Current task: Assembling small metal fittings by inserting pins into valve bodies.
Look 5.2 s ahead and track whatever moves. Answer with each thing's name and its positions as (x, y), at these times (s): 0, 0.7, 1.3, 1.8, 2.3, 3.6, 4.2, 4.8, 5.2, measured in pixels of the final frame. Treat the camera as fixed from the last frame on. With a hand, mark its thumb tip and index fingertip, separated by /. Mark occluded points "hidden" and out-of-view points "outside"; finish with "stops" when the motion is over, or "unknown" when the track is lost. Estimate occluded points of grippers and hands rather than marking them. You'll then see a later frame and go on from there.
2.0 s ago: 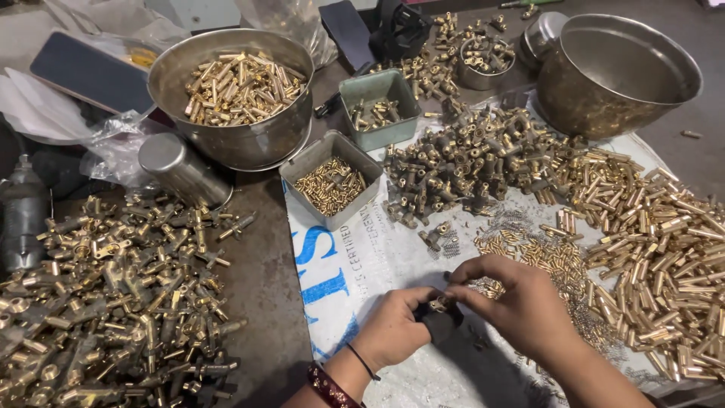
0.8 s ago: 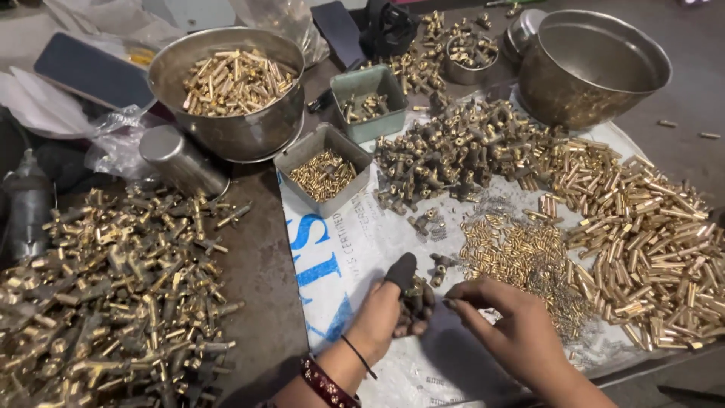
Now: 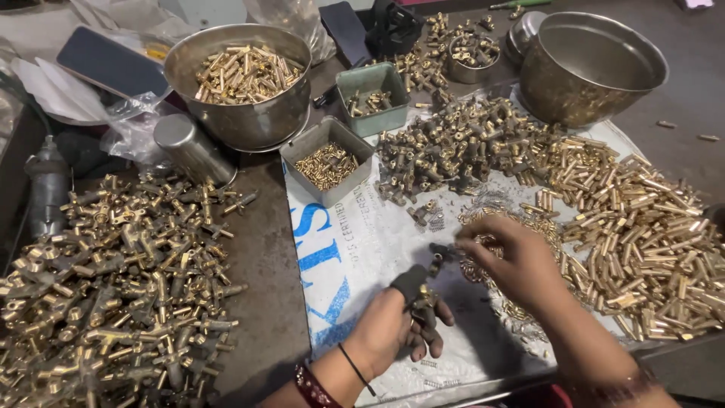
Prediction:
brass valve body with flanges: (423, 308) (408, 305) (399, 283) (394, 295) (413, 306) (395, 310) stops
left hand: (412, 278)/(437, 318) (401, 279)/(423, 292) (407, 294)/(403, 278) (401, 267)/(411, 292) (413, 270)/(429, 309) (400, 271)/(409, 299) (399, 281)/(415, 297) (400, 270)/(415, 302) (399, 272)/(414, 301)
right hand: (464, 247)/(461, 239) (450, 280)/(442, 257) (435, 188)/(426, 174) (515, 203)/(507, 186) (470, 269)/(466, 254) (425, 307)/(417, 291) (418, 310)/(419, 299) (433, 301)/(431, 292) (425, 311)/(416, 291)

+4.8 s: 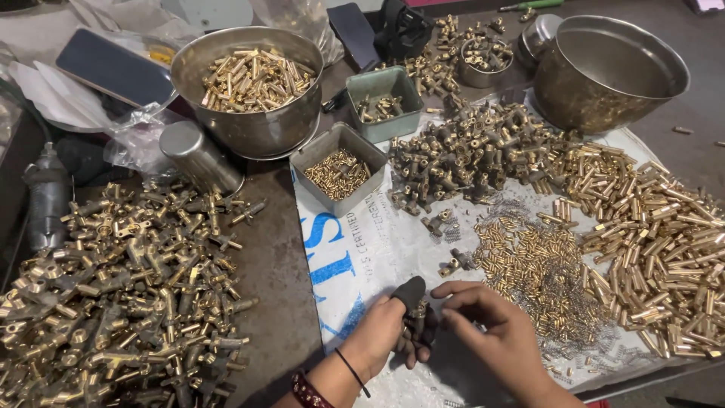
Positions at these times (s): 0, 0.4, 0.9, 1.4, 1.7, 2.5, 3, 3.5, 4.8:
brass valve body with flanges: (416, 324) (414, 325) (415, 333) (412, 323) (409, 328) (425, 321) (427, 322) (427, 321) (416, 342)
left hand: (414, 285)/(430, 319) (412, 286)/(428, 316) (412, 307)/(428, 312) (410, 278)/(431, 324) (423, 287)/(419, 327) (429, 338)/(446, 317) (437, 337)/(450, 319) (433, 339)/(447, 326) (439, 330)/(446, 332)
right hand: (450, 318)/(448, 309) (442, 329)/(432, 308) (442, 328)/(438, 314) (482, 276)/(480, 268) (454, 268)/(458, 249) (471, 320)/(465, 302) (448, 317)/(452, 307) (565, 230)/(570, 219) (452, 328)/(444, 315)

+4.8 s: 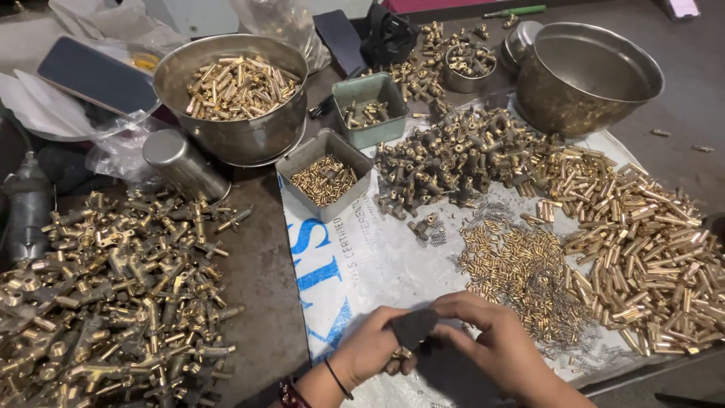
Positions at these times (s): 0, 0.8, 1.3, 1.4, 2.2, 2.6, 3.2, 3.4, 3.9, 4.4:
brass valve body with flanges: (402, 351) (398, 332) (394, 329) (395, 331) (395, 335) (406, 313) (411, 316) (413, 316) (411, 323) (410, 314)
small dark brass fitting: (425, 227) (425, 227) (425, 227) (425, 227) (425, 249) hidden hidden hidden hidden hidden
left hand: (425, 339)/(431, 340) (406, 298)/(420, 334) (393, 284)/(408, 313) (396, 289)/(408, 312) (416, 301)/(426, 303) (421, 319)/(435, 308) (429, 323)/(440, 312) (431, 324)/(441, 314) (422, 338)/(433, 320) (420, 325)/(433, 314)
right hand: (437, 337)/(430, 324) (467, 338)/(468, 322) (420, 327)/(417, 312) (417, 327)/(417, 312) (444, 240)/(440, 234) (438, 217)/(441, 209) (455, 218)/(455, 209) (457, 217)/(457, 212) (441, 322)/(440, 308) (525, 218)/(524, 206)

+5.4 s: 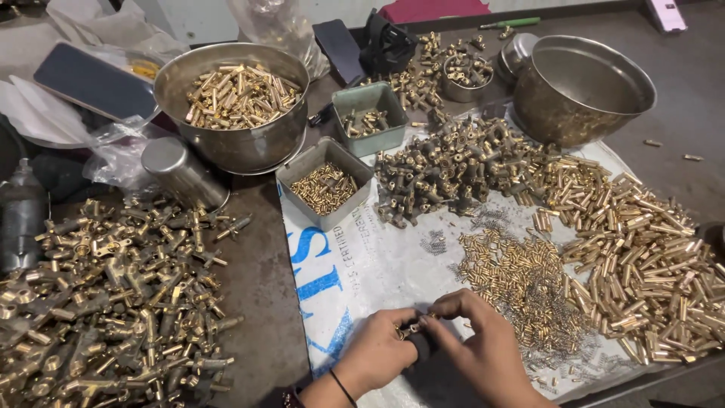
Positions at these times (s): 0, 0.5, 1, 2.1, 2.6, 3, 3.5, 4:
brass valve body with flanges: (408, 332) (402, 351) (401, 347) (402, 346) (391, 329) (402, 342) (414, 331) (410, 333)
left hand: (419, 345)/(429, 333) (421, 317)/(428, 335) (419, 305)/(429, 329) (412, 301)/(428, 319) (396, 287)/(414, 289) (416, 318)/(429, 300) (430, 330)/(434, 321) (427, 326)/(440, 320)
right hand: (433, 323)/(441, 312) (448, 304)/(438, 288) (463, 222)/(467, 213) (465, 231)/(462, 226) (464, 274)/(453, 245) (462, 315)/(466, 299) (457, 305)/(455, 291) (549, 219)/(554, 216)

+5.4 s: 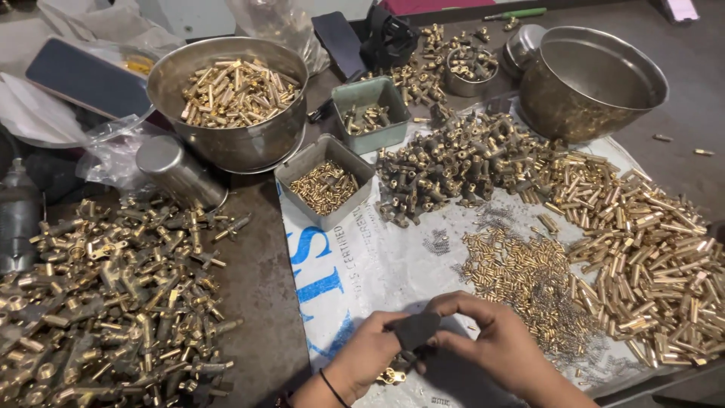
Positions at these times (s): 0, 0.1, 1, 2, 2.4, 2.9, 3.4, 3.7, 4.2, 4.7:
brass valve body with flanges: hidden hidden hidden hidden (435, 320) (397, 290) (417, 306) (379, 279) (375, 274) (399, 282)
left hand: (420, 325)/(431, 338) (420, 318)/(431, 334) (397, 308)/(412, 312) (140, 311)/(114, 267) (447, 331)/(458, 316) (415, 294)/(417, 273) (438, 320)/(443, 305) (394, 286)/(396, 269) (391, 287)/(399, 267) (394, 303)/(397, 273)
right hand: (440, 337)/(435, 318) (462, 313)/(458, 297) (428, 339)/(425, 320) (490, 326)/(495, 313) (443, 198)/(438, 182) (436, 252)/(432, 232) (461, 282)/(456, 259) (485, 316)/(473, 295) (446, 307)/(437, 287) (445, 265)/(439, 247)

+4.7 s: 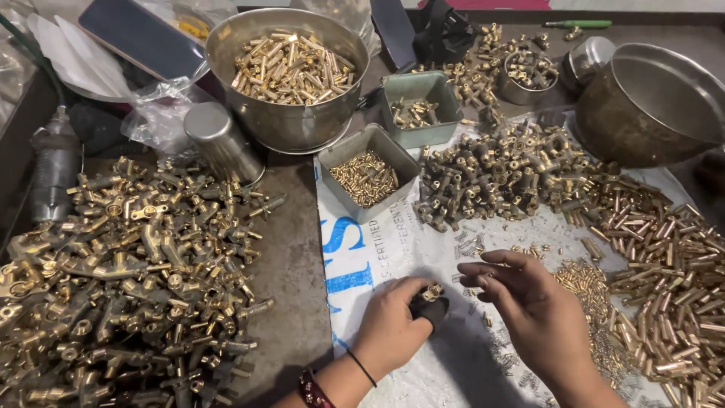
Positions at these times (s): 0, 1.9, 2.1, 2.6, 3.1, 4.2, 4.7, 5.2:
brass valve body with flanges: (431, 295) (440, 302) (441, 304) (444, 306) (433, 337) (426, 306) (429, 323) (421, 309)
left hand: (423, 316)/(429, 285) (456, 315)/(459, 301) (453, 314)/(452, 304) (444, 326)/(448, 311) (449, 317)/(454, 329) (418, 275)/(428, 299) (437, 291)/(441, 318) (444, 310)/(454, 308)
right hand: (483, 285)/(479, 266) (658, 243)/(651, 236) (540, 276)/(532, 264) (481, 297)/(473, 282) (460, 332)/(460, 296) (446, 314)/(447, 300) (467, 299)/(468, 288) (516, 271)/(520, 259)

